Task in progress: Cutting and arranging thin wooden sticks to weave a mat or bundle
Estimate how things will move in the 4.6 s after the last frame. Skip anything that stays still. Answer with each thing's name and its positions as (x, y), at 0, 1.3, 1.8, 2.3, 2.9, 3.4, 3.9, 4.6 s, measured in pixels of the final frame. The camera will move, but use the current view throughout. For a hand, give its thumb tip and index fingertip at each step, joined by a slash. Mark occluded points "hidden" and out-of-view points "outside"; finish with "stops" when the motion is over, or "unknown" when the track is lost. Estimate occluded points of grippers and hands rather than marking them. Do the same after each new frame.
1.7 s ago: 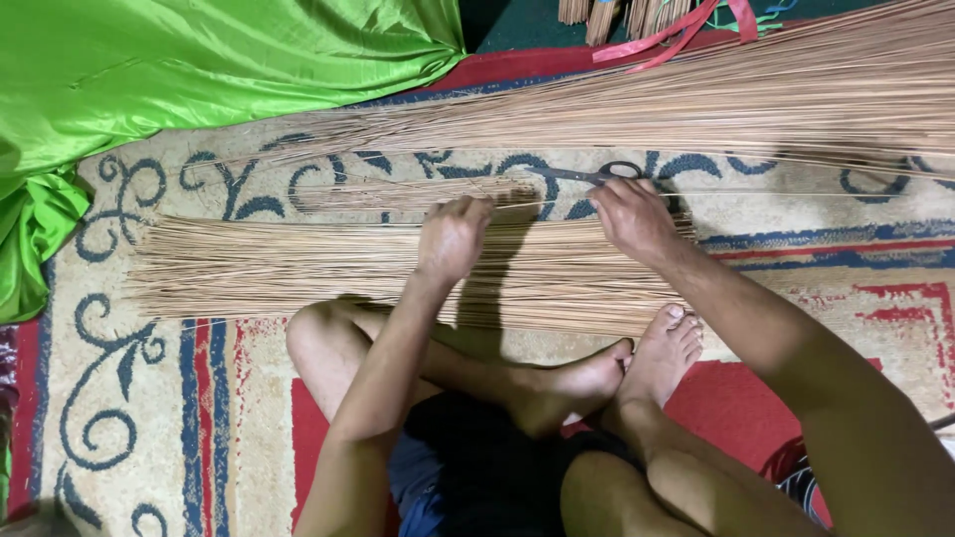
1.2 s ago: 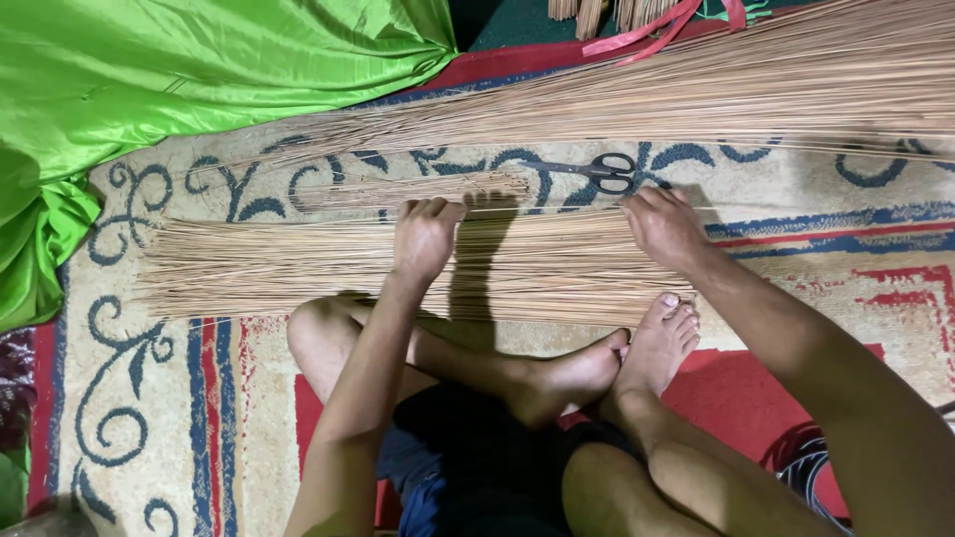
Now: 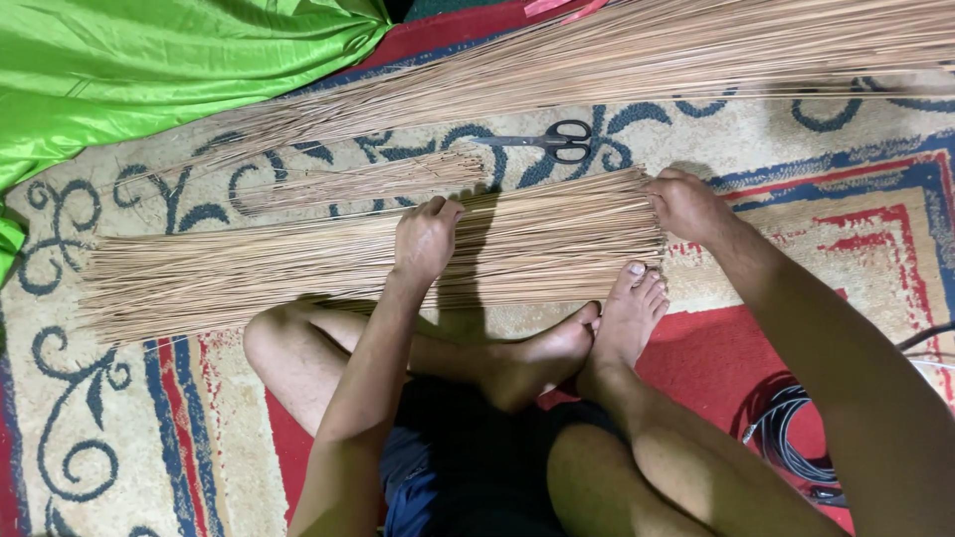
thin wooden stick: (358, 239) (367, 231) (364, 230) (349, 244) (421, 227) (502, 221) (600, 198) (620, 209)
left hand: (459, 215)/(458, 216) (446, 219)/(455, 208) (448, 216)/(458, 209) (475, 217)/(484, 213) (492, 230)/(503, 229) (486, 229)/(496, 226) (450, 230)/(456, 223) (474, 240)/(480, 234)
right hand: (650, 202)/(646, 201) (647, 150)/(652, 138) (644, 149)/(661, 126) (580, 162)/(586, 130) (538, 229)/(534, 228) (540, 237)/(532, 229) (584, 215)/(574, 207) (547, 234)/(545, 233)

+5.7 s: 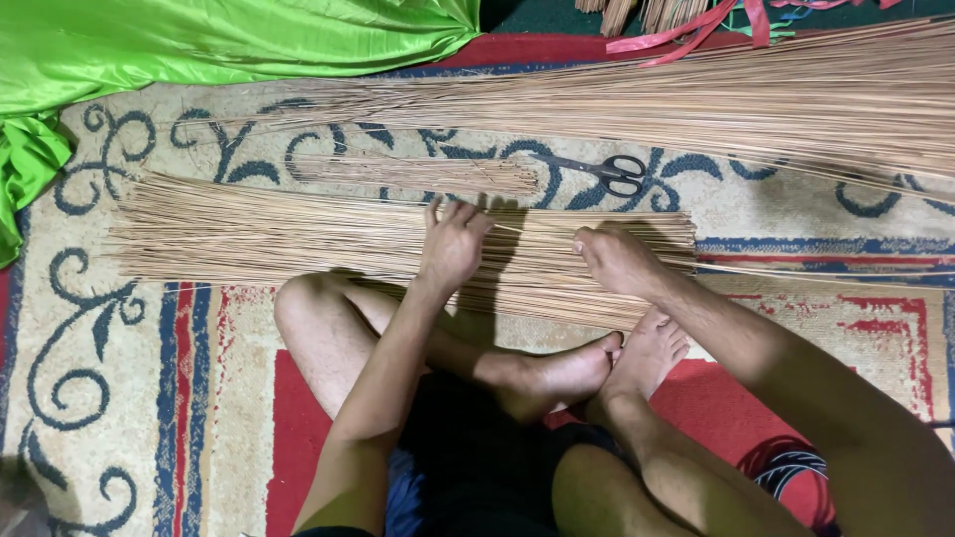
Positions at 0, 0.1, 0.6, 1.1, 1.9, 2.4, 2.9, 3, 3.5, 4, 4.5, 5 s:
black-handled scissors: (598, 170) (598, 170) (598, 170) (596, 178) (520, 171) (518, 177) (518, 181) (517, 183) (518, 176) (599, 171) stops
thin wooden stick: (686, 264) (683, 260) (675, 262) (648, 269) (642, 269) (642, 272) (642, 274) (643, 274) (646, 274) (661, 271) (679, 250) (692, 260)
left hand: (485, 229)/(491, 226) (467, 223)/(457, 190) (471, 210)/(468, 196) (471, 207)/(471, 194) (481, 200)/(482, 184) (488, 203)/(488, 189) (491, 206)/(493, 193) (493, 210)/(493, 196) (494, 209)/(495, 197) (493, 214)/(492, 203) (421, 186)/(415, 177) (518, 243)/(532, 234)
right hand: (585, 254)/(578, 256) (588, 252)/(580, 253) (552, 233)/(551, 245) (624, 198)/(627, 184) (537, 189)/(555, 181) (529, 196)/(556, 179) (527, 203)/(548, 178) (527, 202)/(550, 181) (532, 197)/(547, 175) (633, 178)/(635, 173) (575, 227)/(570, 236) (554, 242)/(547, 247)

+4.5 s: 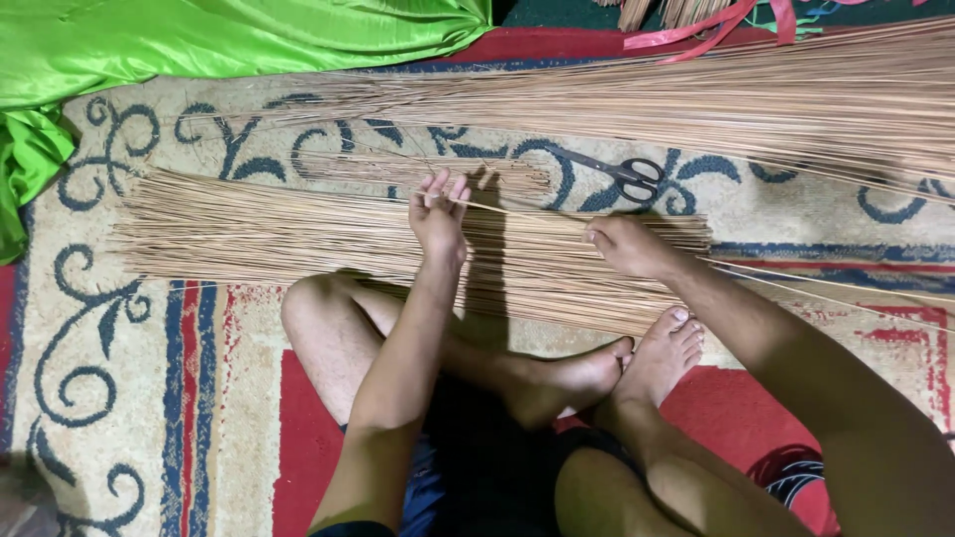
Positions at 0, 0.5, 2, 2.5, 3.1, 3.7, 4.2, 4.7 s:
thin wooden stick: (698, 260) (712, 270) (528, 246) (449, 246) hidden hidden hidden hidden
left hand: (433, 189)/(428, 179) (533, 249)/(547, 240) (549, 260)/(557, 255) (516, 253)/(518, 250) (471, 213)/(474, 212) (458, 191)/(456, 194) (429, 168)/(432, 159) (460, 167)/(464, 150)
right hand: (591, 233)/(586, 242) (570, 249)/(562, 254) (585, 264)/(586, 265) (637, 265)/(628, 256) (648, 257)/(639, 243) (537, 213)/(534, 203) (508, 191)/(510, 187) (502, 156)/(502, 147)

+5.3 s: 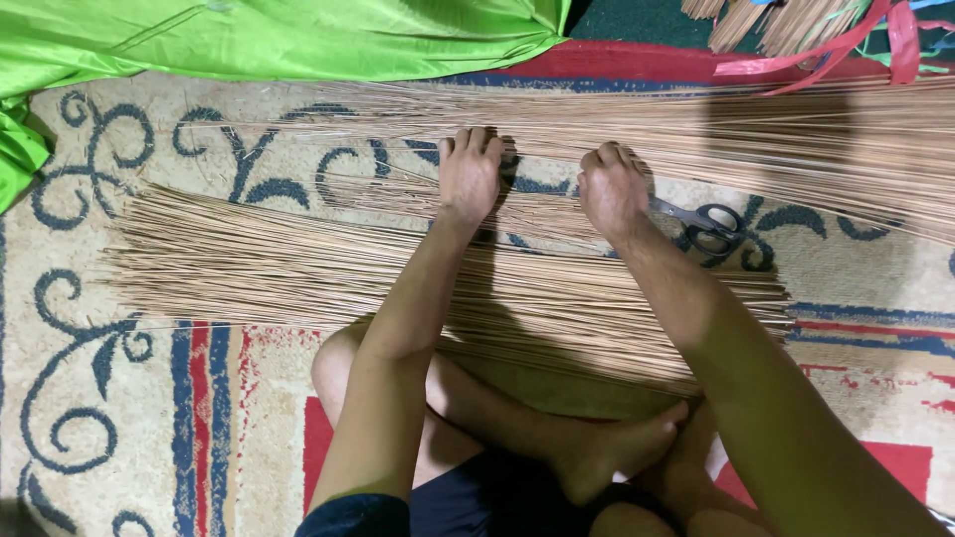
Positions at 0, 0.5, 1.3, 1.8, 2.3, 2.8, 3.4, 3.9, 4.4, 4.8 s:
thin wooden stick: (575, 155) (574, 154) (586, 164) (631, 266) (702, 280) (674, 292) (586, 287) (490, 283) (435, 290) (446, 282)
left hand: (496, 158)/(495, 153) (475, 146)/(484, 114) (510, 165)/(511, 166) (485, 261)/(484, 262) (601, 281)/(598, 283) (609, 300)/(611, 304) (562, 293)/(562, 292) (559, 288)/(556, 289) (621, 290)/(624, 289) (620, 295)/(625, 295)
right hand: (583, 180)/(587, 168) (585, 181)/(589, 169) (590, 176)/(595, 156) (675, 269)/(675, 266) (661, 288)/(661, 283) (665, 300)/(665, 296) (719, 309)/(716, 302) (714, 304)/(712, 291) (763, 293)/(756, 286) (748, 298)/(749, 288)

